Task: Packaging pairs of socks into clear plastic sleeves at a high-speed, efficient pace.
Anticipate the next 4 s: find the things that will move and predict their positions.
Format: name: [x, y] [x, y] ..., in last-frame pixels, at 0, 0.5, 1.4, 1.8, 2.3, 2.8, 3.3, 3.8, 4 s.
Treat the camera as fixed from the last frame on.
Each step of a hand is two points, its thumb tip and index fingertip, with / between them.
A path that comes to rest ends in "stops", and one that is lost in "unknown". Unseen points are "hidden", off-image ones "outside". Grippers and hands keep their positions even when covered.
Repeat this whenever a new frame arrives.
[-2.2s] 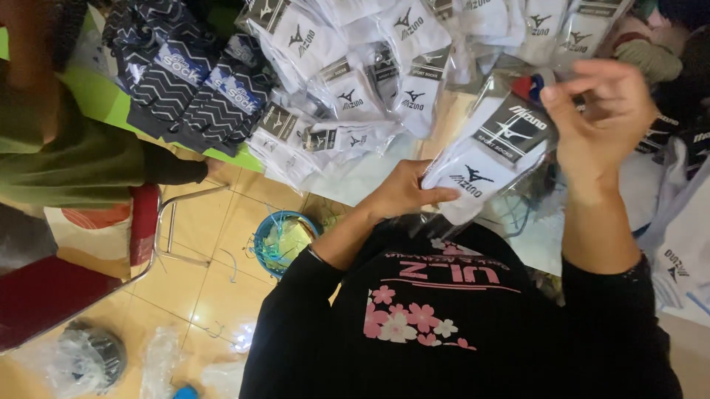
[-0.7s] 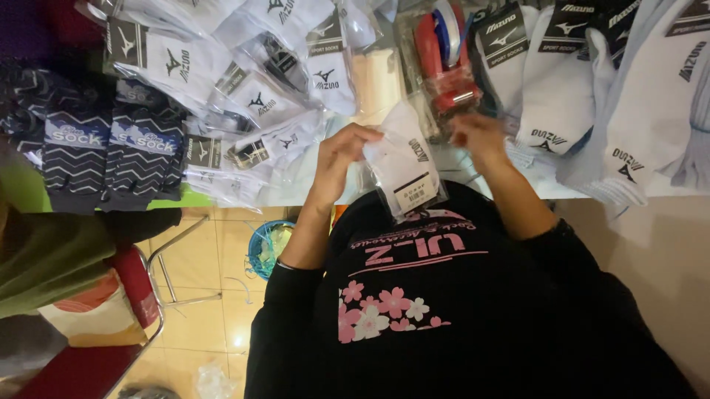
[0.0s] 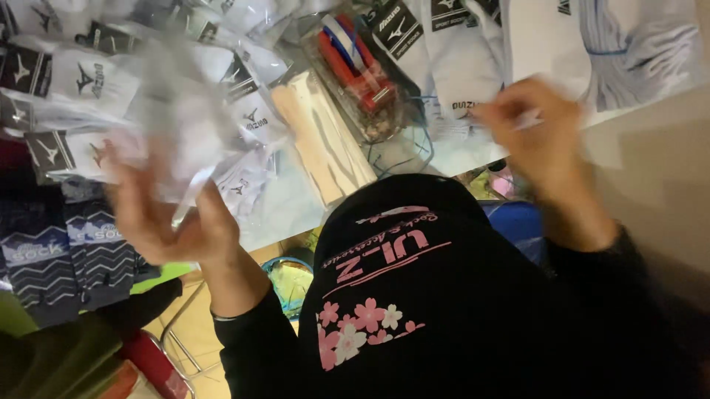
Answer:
white socks in clear sleeve: [183, 122] [185, 75] stops
pair of white Mizuno socks: [546, 44] [543, 73] [527, 68] [465, 92] [327, 182] [301, 107] [307, 118] [314, 144] [336, 168]
clear plastic sleeve: hidden [314, 141] [311, 159] [288, 186] [294, 112] [299, 108] [310, 120] [322, 155] [339, 179]
left hand: [198, 173]/[126, 176] [301, 170]/[297, 177] [287, 168]/[286, 175] [257, 170]/[263, 156] [253, 134]/[271, 106] [300, 124]/[331, 106] [298, 139]/[336, 136] [266, 126]/[280, 110] [311, 144]/[308, 123]
right hand: [475, 114]/[491, 112] [554, 132]/[561, 104] [532, 79]/[563, 55] [478, 113]/[477, 47] [342, 186]/[322, 150] [340, 162]/[310, 130] [362, 179]/[314, 165] [362, 201]/[345, 202] [335, 191]/[326, 183]

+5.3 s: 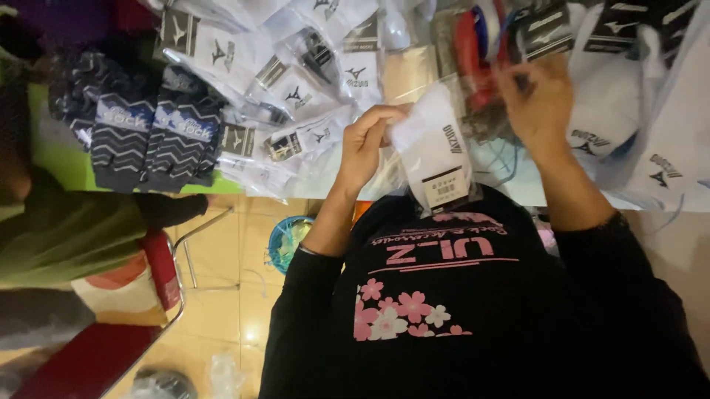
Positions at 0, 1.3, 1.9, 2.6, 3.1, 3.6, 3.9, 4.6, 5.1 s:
pair of white Mizuno socks: [435, 150] outside outside [372, 32] outside outside stops
clear plastic sleeve: [435, 150] outside outside [372, 32] outside outside stops
pair of white Mizuno socks: [677, 116] [677, 116] [677, 116] [677, 116] [677, 116] [677, 116] [709, 117] [679, 112] [702, 88]
clear plastic sleeve: hidden [401, 131] [401, 131] [403, 131] [398, 131] [409, 111] [429, 113] [447, 120] [449, 85]
left hand: [384, 116]/[405, 117] [364, 138]/[338, 118] [367, 152]/[366, 154] [394, 150]/[393, 154] [387, 150]/[390, 154] [394, 137]/[395, 126] [437, 116]/[433, 116] [442, 124]/[441, 125] [435, 90]/[434, 91]
right hand: [496, 79]/[503, 70] [335, 16]/outside outside [428, 41]/[426, 30] [383, 23]/outside [639, 150]/[675, 154] [638, 201]/[659, 171] [669, 115]/outside [663, 107]/outside

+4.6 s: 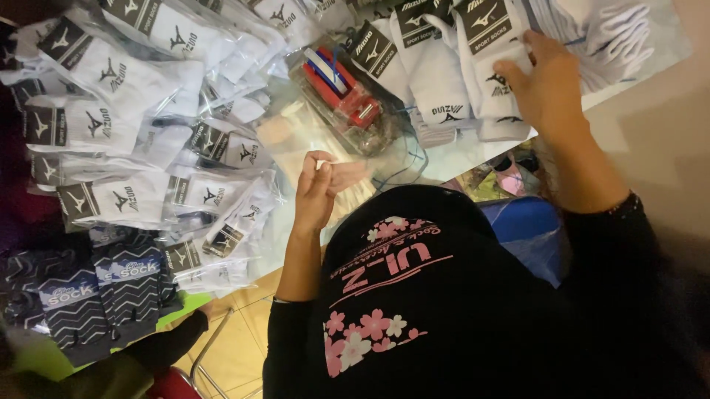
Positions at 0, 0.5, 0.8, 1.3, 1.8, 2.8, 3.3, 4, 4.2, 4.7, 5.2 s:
pair of white Mizuno socks: [497, 61] [487, 45] [365, 158] [324, 175] [320, 165] [326, 158] [305, 183] [309, 177] [343, 202] [346, 175] [343, 172]
clear plastic sleeve: [327, 161] [313, 135] [269, 126] [267, 113] [296, 128] [325, 159] [313, 191] [315, 173] [336, 193] [347, 171] [343, 172]
left hand: [328, 164]/[332, 162] [306, 142]/[308, 142] [238, 131]/[254, 136] [227, 138]/[230, 118] [264, 137]/[303, 118] [258, 173]/[317, 151] [281, 166]/[274, 141] [254, 183]/[276, 182] [305, 187]/[305, 165] [288, 170]/[303, 167] [316, 170]/[306, 162]
right hand: [498, 63]/[528, 32] [483, 63]/[521, 43] [385, 173]/[369, 153] [347, 186]/[323, 167] [323, 180]/[309, 146] [353, 172]/[341, 189] [313, 197]/[299, 194] [336, 168]/[324, 157] [327, 154]/[310, 135] [358, 98]/[362, 94] [370, 145]/[376, 150]

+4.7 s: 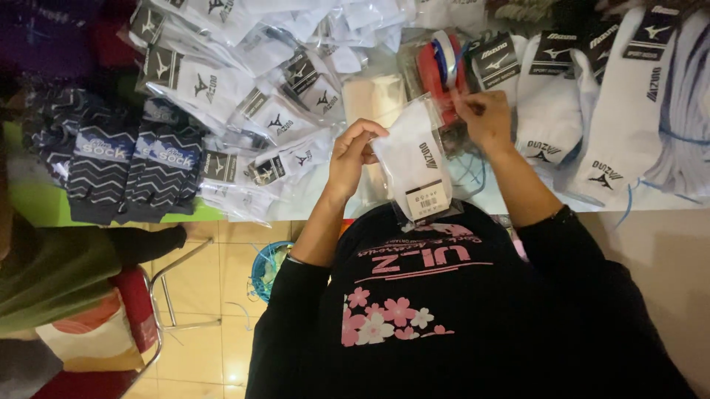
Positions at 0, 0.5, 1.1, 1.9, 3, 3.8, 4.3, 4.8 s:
pair of white Mizuno socks: [416, 164] [419, 160] [312, 49] [201, 88] stops
clear plastic sleeve: [416, 161] [419, 160] [312, 49] [201, 88] stops
pair of white Mizuno socks: [629, 105] [629, 105] [629, 105] [620, 120] [442, 172] [420, 154] [408, 94] [406, 85]
clear plastic sleeve: hidden hidden [389, 137] [389, 137] [322, 71] [411, 90] [402, 83] [406, 90]
left hand: [367, 134]/[382, 138] [398, 145]/[392, 134] [325, 80]/[272, 48] [342, 164]/[337, 172] [308, 44]/[311, 58] [385, 82]/[399, 75] [366, 90]/[419, 94] [420, 107]/[416, 107]
right hand: [458, 100]/[462, 98] [438, 149]/[440, 156] [552, 171]/[579, 183] [629, 141]/[626, 149] [460, 170]/[458, 135] [436, 155]/[428, 115] [430, 146]/[415, 120] [424, 152]/[421, 113]

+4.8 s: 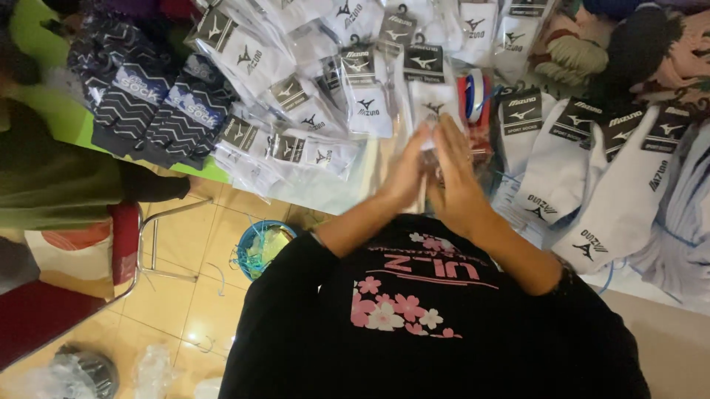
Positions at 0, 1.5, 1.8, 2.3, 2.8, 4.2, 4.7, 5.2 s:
pair of white Mizuno socks: [427, 100] [429, 131] [445, 158] [424, 184] [422, 178] outside outside outside
clear plastic sleeve: [427, 105] [427, 145] [439, 156] [424, 181] [422, 179] outside outside outside
pair of white Mizuno socks: [627, 188] [627, 188] [627, 188] [627, 188] [627, 188] [627, 188] [655, 184] [659, 191]
left hand: [433, 124]/[432, 124] [424, 168]/[421, 152] [394, 132]/[398, 103] [397, 139]/[408, 146] [415, 156]/[411, 149] [330, 19]/[313, 11] [381, 164]/[364, 151] [356, 155]/[353, 165]
right hand: [428, 169]/[434, 130] [474, 147]/[474, 127] [482, 154]/[488, 129] [485, 129]/[488, 124] [457, 173]/[459, 178] [667, 242]/[670, 243] [567, 264]/[573, 255] [628, 259]/[635, 242]

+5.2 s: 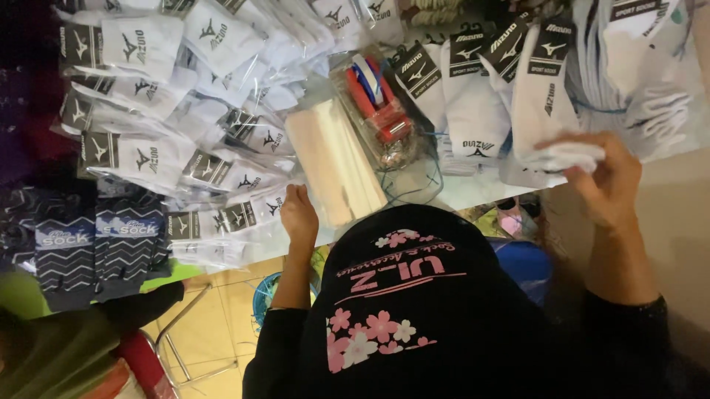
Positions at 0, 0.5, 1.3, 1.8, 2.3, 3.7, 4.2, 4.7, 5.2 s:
pair of white Mizuno socks: [546, 100] [535, 84] [386, 177] [336, 166] [303, 133] [305, 157] [348, 203] [350, 193] [343, 193]
clear plastic sleeve: [331, 164] [333, 173] [313, 124] [328, 115] [317, 119] [338, 162] [366, 184] stops
left hand: [300, 187]/[303, 197] [329, 188]/[324, 192] [273, 119]/[288, 125] [297, 138]/[330, 113] [324, 149]/[335, 145] [322, 163]/[335, 158] [326, 170]/[337, 151] [321, 180]/[337, 168] [344, 187]/[341, 168]
right hand: [567, 164]/[565, 144] [534, 94]/[565, 76] [413, 186]/[401, 159] [363, 172]/[370, 146] [344, 184]/[326, 164] [365, 192]/[340, 184] [369, 154]/[364, 148] [402, 125]/[406, 119] [390, 148]/[389, 154]

